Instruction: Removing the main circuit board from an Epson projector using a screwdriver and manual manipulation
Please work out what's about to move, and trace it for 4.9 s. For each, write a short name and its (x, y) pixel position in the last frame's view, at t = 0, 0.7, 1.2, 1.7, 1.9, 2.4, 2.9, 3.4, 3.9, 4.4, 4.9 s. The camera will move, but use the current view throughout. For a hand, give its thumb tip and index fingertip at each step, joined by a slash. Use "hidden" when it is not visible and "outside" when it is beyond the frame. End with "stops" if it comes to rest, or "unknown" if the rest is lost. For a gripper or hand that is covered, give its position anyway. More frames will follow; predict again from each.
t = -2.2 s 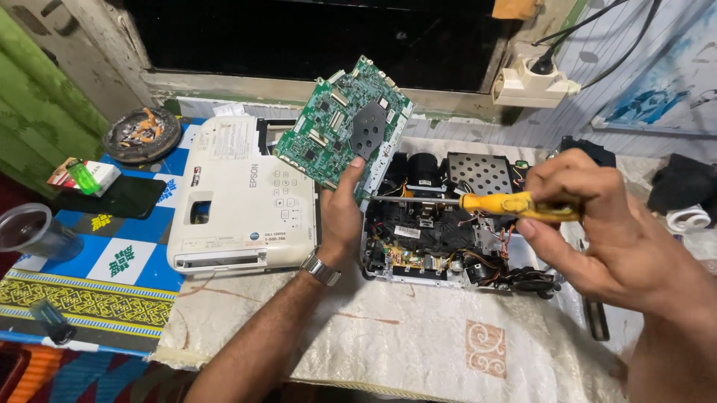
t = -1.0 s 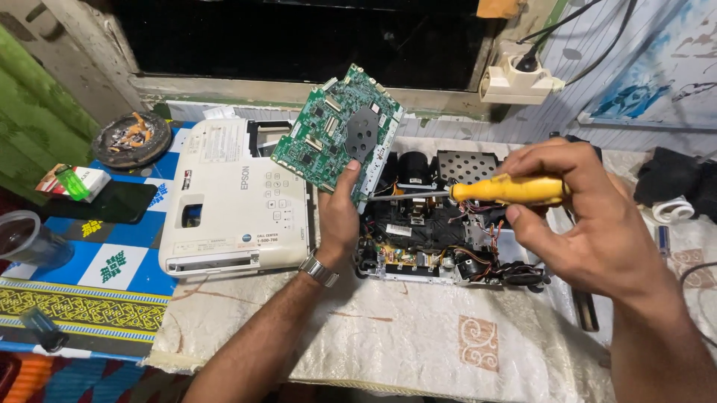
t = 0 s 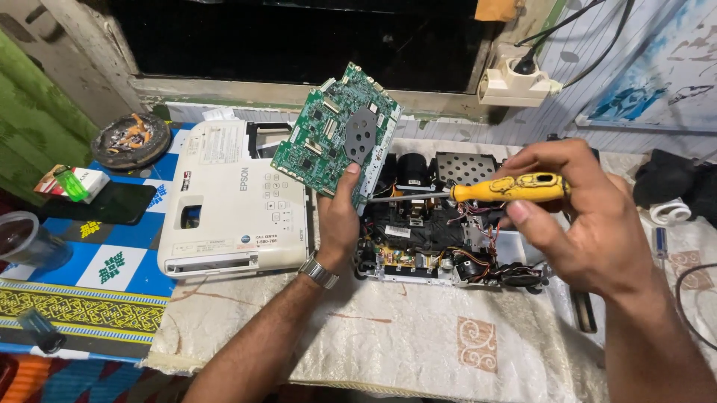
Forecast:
green circuit board: (338, 130) (335, 131) (336, 131) (334, 133) (334, 134) (335, 134) (335, 135) (332, 134) (326, 133) (323, 132) (334, 138)
yellow-handled screwdriver: (468, 193) (469, 195) (468, 185) (468, 185) (466, 190) (470, 184) (468, 191) (464, 195) (456, 191) (473, 176) (693, 150)
left hand: (352, 171)/(361, 213) (351, 169)/(353, 217) (352, 168)/(346, 221) (349, 170)/(348, 214) (348, 168)/(349, 216) (350, 167)/(364, 210) (349, 167)/(353, 168) (349, 166)/(373, 190) (333, 163)/(338, 207) (334, 162)/(336, 214) (340, 167)/(347, 163)
right hand: (514, 203)/(515, 162) (516, 183)/(500, 179) (510, 193)/(511, 154) (514, 190)/(519, 154) (515, 179)/(502, 172) (516, 189)/(524, 148) (510, 190)/(514, 159) (500, 189)/(497, 181) (487, 204)/(496, 162) (505, 193)/(520, 160) outside

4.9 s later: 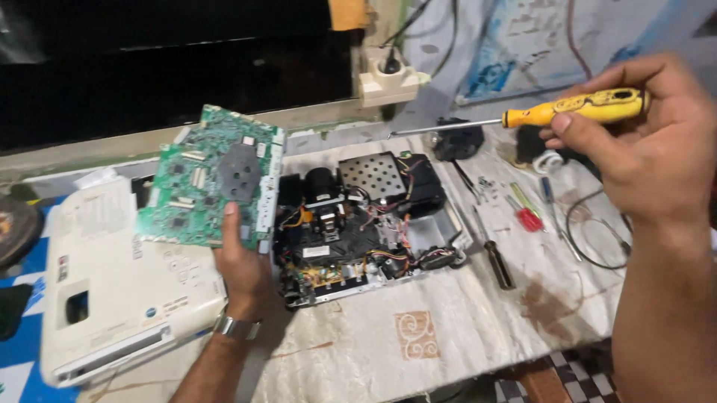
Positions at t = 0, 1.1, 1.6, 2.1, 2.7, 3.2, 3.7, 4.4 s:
green circuit board: (215, 179) (216, 182) (232, 179) (282, 187) (327, 204) (340, 202) (312, 161) (250, 154)
yellow-handled screwdriver: (521, 118) (547, 254) (527, 267) (490, 257) (461, 156) (434, 184) (456, 186) (490, 190)
perforated metal bracket: hidden hidden hidden hidden hidden hidden (231, 213) (172, 218)
left hand: (228, 208)/(240, 200) (261, 223)/(247, 201) (271, 236)/(252, 207) (293, 223)/(297, 200) (308, 252)/(292, 257) (269, 243)/(292, 221) (334, 246)/(327, 235) (286, 219)/(260, 270)
right hand: (553, 115)/(598, 87) (563, 277)/(583, 269) (533, 294)/(554, 296) (494, 282)/(504, 273) (471, 191)/(460, 176) (405, 173)/(404, 182) (391, 167)/(393, 176) (548, 190)/(579, 178)

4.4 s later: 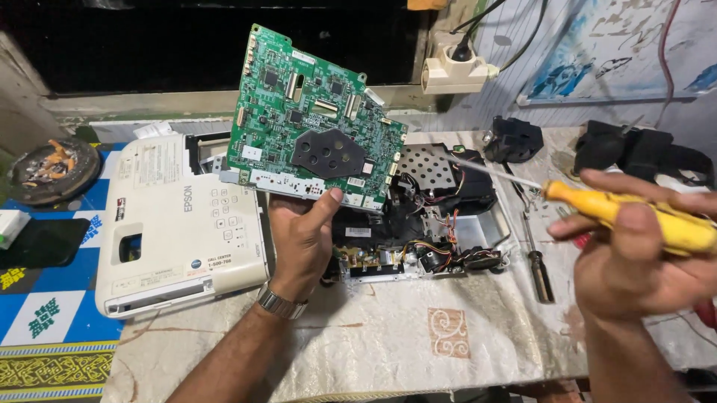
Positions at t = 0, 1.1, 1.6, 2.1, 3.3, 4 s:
green circuit board: (314, 123) (316, 125) (316, 125) (313, 125) (294, 119) (292, 115)
yellow-handled screwdriver: (566, 194) (510, 224) (509, 224) (492, 220) (474, 197) (470, 192)
perforated metal bracket: (232, 176) (236, 175) (236, 176) (237, 173) (220, 176) (217, 173)
left hand: (338, 194)/(306, 241) (341, 194)/(306, 243) (341, 193)/(307, 242) (335, 196)/(305, 225) (324, 179)/(312, 162) (322, 175)/(306, 161)
right hand: (637, 202)/(678, 194) (578, 225)/(615, 227) (574, 224)/(612, 225) (539, 232)/(577, 228) (525, 220)/(564, 187) (518, 216)/(542, 173)

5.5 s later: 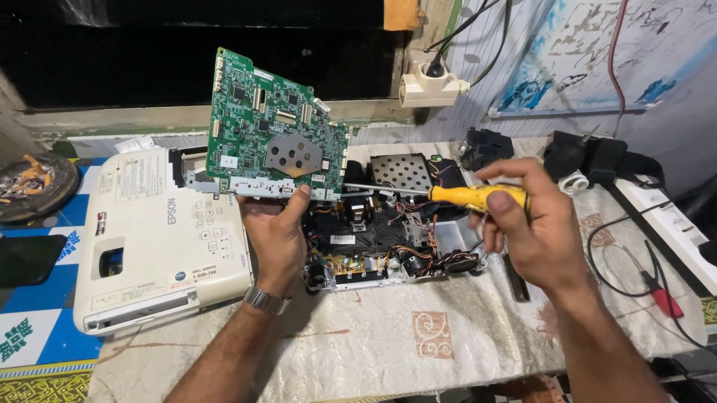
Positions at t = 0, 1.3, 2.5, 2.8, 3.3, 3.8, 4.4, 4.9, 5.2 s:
yellow-handled screwdriver: (444, 195) (448, 191) (448, 189) (448, 190) (446, 188) (475, 175) (445, 170) (379, 192) (432, 187)
left hand: (305, 185)/(280, 203) (305, 185)/(293, 190) (306, 189)/(284, 235) (307, 190)/(286, 238) (306, 187)/(278, 229) (304, 186)/(283, 233) (304, 190)/(285, 239) (309, 194)/(288, 226) (313, 207)/(291, 224)
right hand: (493, 196)/(481, 176) (480, 203)/(504, 170) (480, 196)/(503, 163) (485, 197)/(504, 164) (476, 184)/(482, 174) (514, 179)/(537, 166) (402, 170)/(405, 167) (353, 197)/(355, 192) (406, 193)/(406, 185)

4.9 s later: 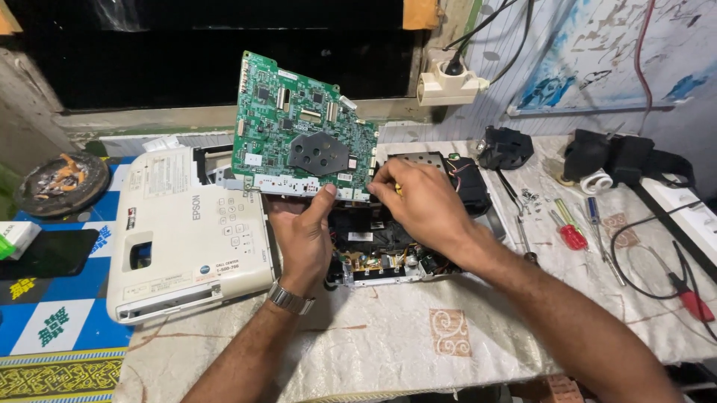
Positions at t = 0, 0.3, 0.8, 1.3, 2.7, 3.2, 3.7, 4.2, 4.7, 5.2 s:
green circuit board: (303, 132) (292, 133) (292, 133) (297, 137) (336, 139) (347, 145) (372, 140) (420, 101) (424, 159) (433, 161)
yellow-handled screwdriver: (399, 189) (460, 181) (536, 215) (587, 238) (511, 245) (537, 276) stops
perforated metal bracket: (234, 184) (227, 182) (226, 181) (231, 181) (262, 171) (338, 195) (355, 198) (350, 195) (318, 178) (323, 174)
left hand: (330, 190)/(310, 222) (333, 203)/(312, 221) (334, 214)/(316, 215) (335, 216)/(320, 204) (346, 206)/(331, 189) (348, 195)/(342, 179) (360, 202)/(363, 192) (350, 199)/(354, 187) (305, 176)/(306, 174) (311, 174)/(307, 176)
right hand: (373, 193)/(375, 189) (426, 190)/(426, 182) (542, 205)/(539, 206) (549, 183)/(552, 183) (500, 186)/(500, 180) (413, 173)/(413, 157) (432, 163)/(437, 147) (474, 142)/(488, 130) (484, 172)/(484, 159) (486, 172)/(492, 160)

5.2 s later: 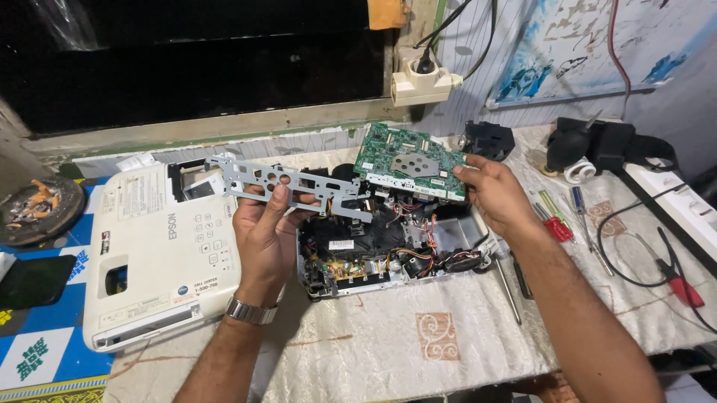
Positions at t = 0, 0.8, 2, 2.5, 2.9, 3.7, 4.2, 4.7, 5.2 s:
perforated metal bracket: (291, 187) (296, 189) (328, 208) (331, 203) (309, 169) (271, 199) (271, 206) (278, 203) (272, 176)
left hand: (278, 189)/(275, 191) (286, 191)/(284, 191) (319, 204)/(320, 202) (317, 199)/(330, 195) (325, 201)/(330, 188) (264, 208)/(259, 195) (258, 217)/(260, 212) (263, 201)/(267, 188) (282, 196)/(289, 184)
right hand: (463, 171)/(470, 157) (463, 172)/(468, 166) (408, 226)/(404, 212) (391, 231)/(387, 235) (405, 216)/(393, 210) (418, 216)/(410, 212) (468, 169)/(467, 163) (470, 174)/(477, 169) (472, 173)/(483, 159)

